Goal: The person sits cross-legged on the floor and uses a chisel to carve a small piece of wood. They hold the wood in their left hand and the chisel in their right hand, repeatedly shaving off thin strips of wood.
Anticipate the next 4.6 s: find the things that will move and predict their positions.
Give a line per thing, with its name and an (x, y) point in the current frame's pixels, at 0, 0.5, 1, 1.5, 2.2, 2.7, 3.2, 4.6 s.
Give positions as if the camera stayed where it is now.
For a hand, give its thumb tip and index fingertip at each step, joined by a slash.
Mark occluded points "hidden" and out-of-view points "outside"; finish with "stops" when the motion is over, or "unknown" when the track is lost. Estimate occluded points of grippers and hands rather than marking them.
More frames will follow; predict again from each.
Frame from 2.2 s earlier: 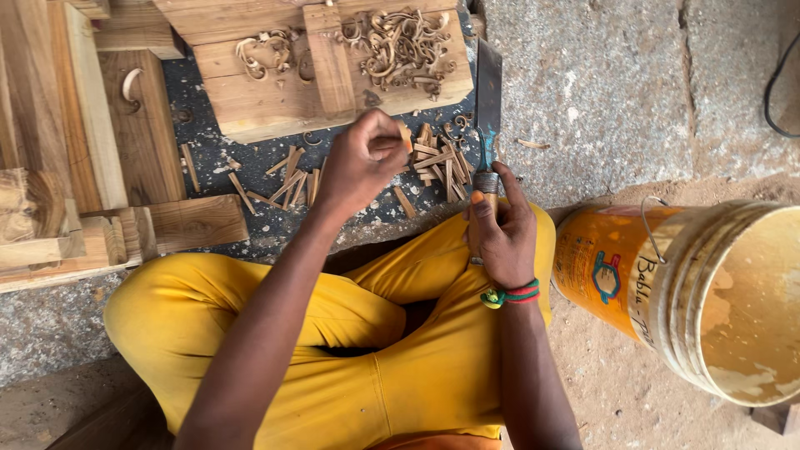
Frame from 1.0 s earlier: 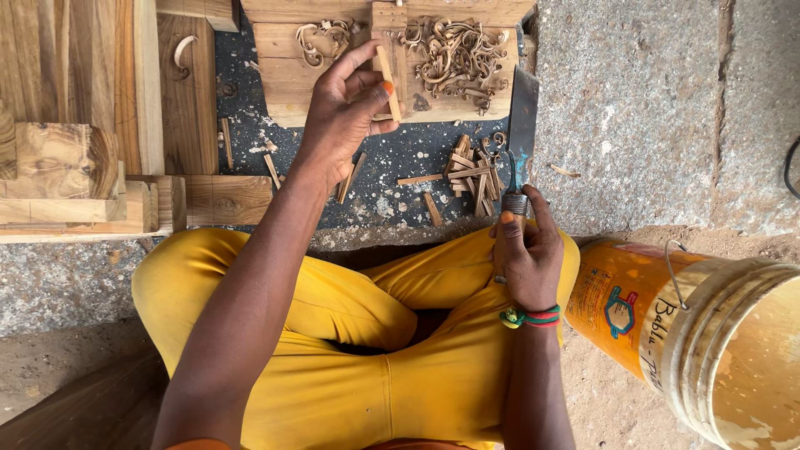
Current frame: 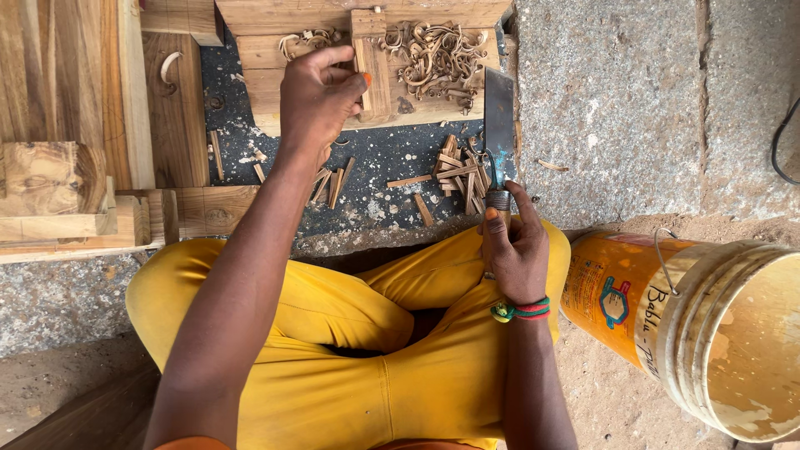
wide chisel with blue neck and wooden handle: (499, 166) (497, 164) (495, 164) (492, 162) (462, 170) (460, 172) stops
small thin wooden strip: (362, 75) (369, 55) (366, 71) (368, 65) (370, 56) (355, 66) (360, 75) (355, 49)
left hand: (364, 80)/(350, 51) (374, 62)/(365, 46) (364, 70)/(362, 50) (377, 94)/(372, 65) (359, 91)/(379, 73) (328, 33)/(352, 40) (331, 44)/(350, 46) (376, 103)/(373, 72)
right hand: (489, 210)/(503, 184) (488, 211)/(502, 185) (486, 210)/(500, 184) (485, 209)/(499, 183) (463, 220)/(482, 189) stops

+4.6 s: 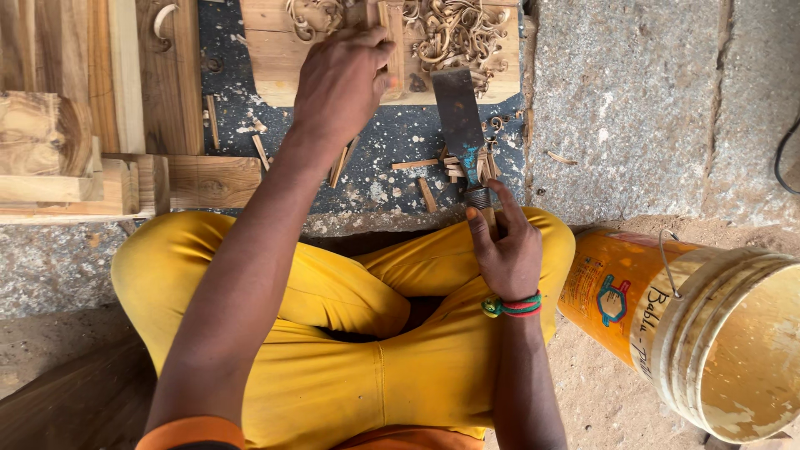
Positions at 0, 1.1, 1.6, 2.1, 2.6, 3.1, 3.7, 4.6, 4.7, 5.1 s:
wide chisel with blue neck and wooden handle: (470, 162) (414, 172) (399, 174) (400, 172) (397, 172) (395, 173) (386, 120) (451, 160) (435, 154) (397, 115)
small thin wooden strip: (372, 21) (386, 35) (384, 29) (384, 29) (384, 30) (384, 36) (380, 34) (374, 32) stops
left hand: (390, 82)/(390, 49) (352, 72)/(385, 62) (367, 81)/(380, 59) (366, 72)/(382, 57) (369, 75)/(381, 56) (365, 94)/(377, 100) (390, 95)/(387, 88) (374, 73)/(381, 50) (381, 76)/(383, 52) (341, 59)/(349, 34)
right hand: (469, 212)/(489, 184) (404, 234)/(426, 192) (393, 229)/(409, 193) (394, 228)/(409, 192) (393, 230)/(408, 193) (390, 228)/(404, 186) (380, 180)/(395, 139) (437, 212)/(451, 182) (427, 207)/(442, 178) (396, 173)/(408, 131)

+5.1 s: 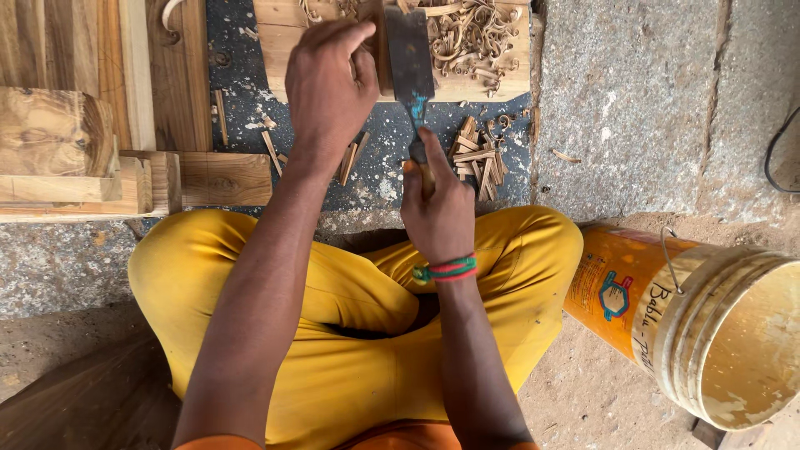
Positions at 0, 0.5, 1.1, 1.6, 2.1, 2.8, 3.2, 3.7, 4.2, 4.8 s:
wide chisel with blue neck and wooden handle: (416, 109) (465, 137) (467, 121) (472, 138) (465, 86) (486, 149) (482, 152) stops
small thin wooden strip: (392, 21) (393, 19) (392, 21) (396, 23) (397, 22) (411, 30) (413, 34) (396, 39) stops
left hand: (358, 50)/(368, 24) (411, 76)/(407, 52) (402, 77)/(408, 55) (397, 81)/(413, 57) (409, 87)/(424, 71) (420, 90)/(440, 76) (420, 90)/(434, 74) (390, 81)/(405, 64) (378, 76)/(386, 56) (394, 75)/(393, 54)
right hand: (413, 166)/(426, 125) (453, 187)/(463, 159) (453, 173)/(472, 142) (459, 189)/(478, 163) (467, 148)/(479, 112) (475, 201)/(494, 174) (471, 203)/(492, 176) stops

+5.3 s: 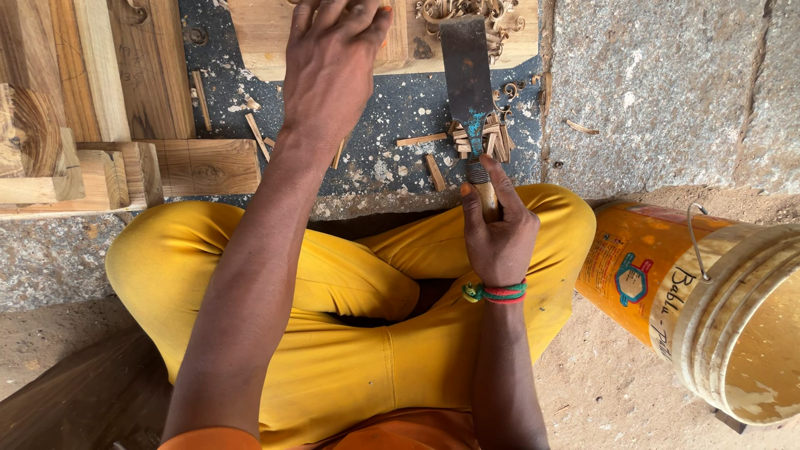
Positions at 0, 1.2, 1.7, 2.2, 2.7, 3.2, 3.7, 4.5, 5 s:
wide chisel with blue neck and wooden handle: (474, 129) (470, 129) (446, 136) (439, 137) (436, 144) (422, 149) (410, 140) (389, 67) (451, 125)
left hand: (369, 41)/(382, 13) (374, 46)/(378, 21) (381, 44)/(392, 3) (354, 37)/(380, 1) (361, 38)/(383, 13) (355, 46)/(379, 10) (373, 71)/(389, 35) (385, 33)/(385, 28) (329, 25)/(324, 30)
right hand: (466, 189)/(487, 159) (464, 188)/(484, 159) (442, 195)/(459, 162) (433, 202)/(454, 161) (432, 210)/(449, 170) (420, 212)/(434, 173) (404, 206)/(419, 159) (380, 128)/(397, 76) (433, 186)/(453, 147)

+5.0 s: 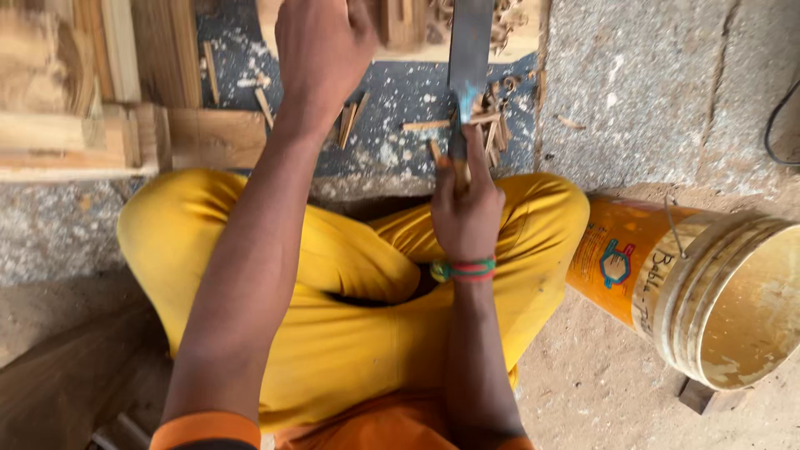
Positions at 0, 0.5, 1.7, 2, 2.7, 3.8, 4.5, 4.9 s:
wide chisel with blue neck and wooden handle: (465, 100) (409, 86) (461, 104) (458, 74) (464, 115) (421, 121) stops
left hand: (352, 3)/(347, 7) (400, 59)/(413, 40) (412, 28)/outside (405, 27)/outside (399, 21)/outside (377, 30)/(385, 10) stops
right hand: (445, 158)/(466, 121) (403, 150)/(419, 105) (448, 158)/(469, 128) (446, 135)/(465, 99) (454, 167)/(474, 139) (419, 180)/(433, 143) stops

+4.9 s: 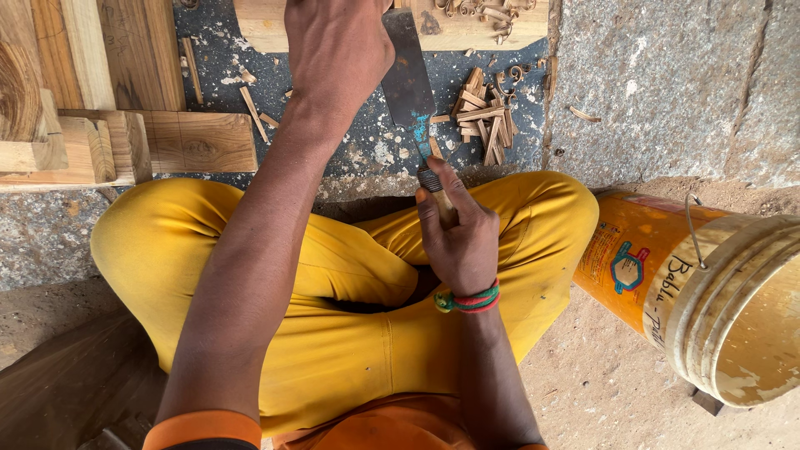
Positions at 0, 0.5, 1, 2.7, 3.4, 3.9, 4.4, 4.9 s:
wide chisel with blue neck and wooden handle: (420, 131) (435, 126) (418, 127) (471, 105) (430, 105) (413, 76) (410, 33) (456, 29)
left hand: (372, 18)/outside (376, 21)/(377, 2) (364, 14)/outside outside outside (405, 23)/(401, 1) outside outside
right hand: (421, 193)/(433, 161) (443, 180)/(453, 153) (419, 185)/(429, 148) (457, 172)/(481, 130) (425, 172)/(437, 128) (406, 140)/(424, 93) (406, 103)/(423, 59) (450, 109)/(467, 67)

